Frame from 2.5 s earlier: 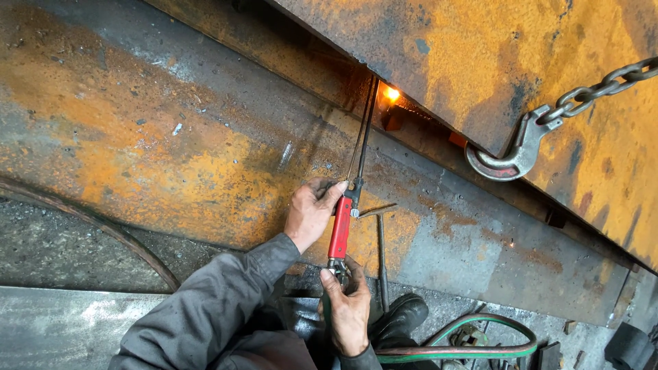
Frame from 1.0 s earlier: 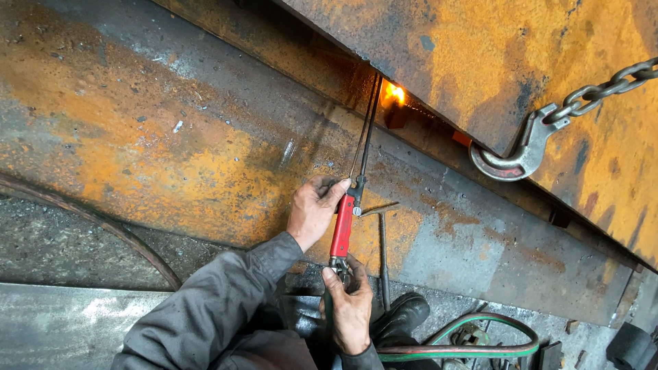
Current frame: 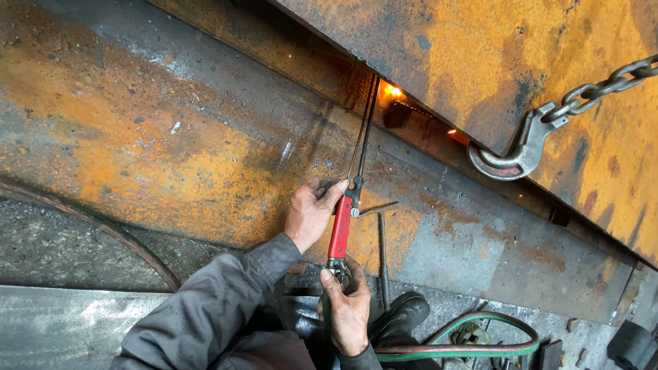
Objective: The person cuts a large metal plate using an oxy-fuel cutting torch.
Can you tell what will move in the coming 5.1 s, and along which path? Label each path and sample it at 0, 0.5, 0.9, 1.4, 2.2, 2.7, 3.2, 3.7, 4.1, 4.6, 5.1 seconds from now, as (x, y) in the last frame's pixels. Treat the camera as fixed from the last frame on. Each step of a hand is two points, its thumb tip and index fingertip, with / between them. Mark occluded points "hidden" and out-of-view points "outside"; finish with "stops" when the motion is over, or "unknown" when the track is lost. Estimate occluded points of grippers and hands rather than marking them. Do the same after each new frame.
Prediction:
left hand: (342, 187)/(338, 195) (344, 185)/(339, 192) (345, 187)/(340, 191) (344, 189)/(343, 182) stops

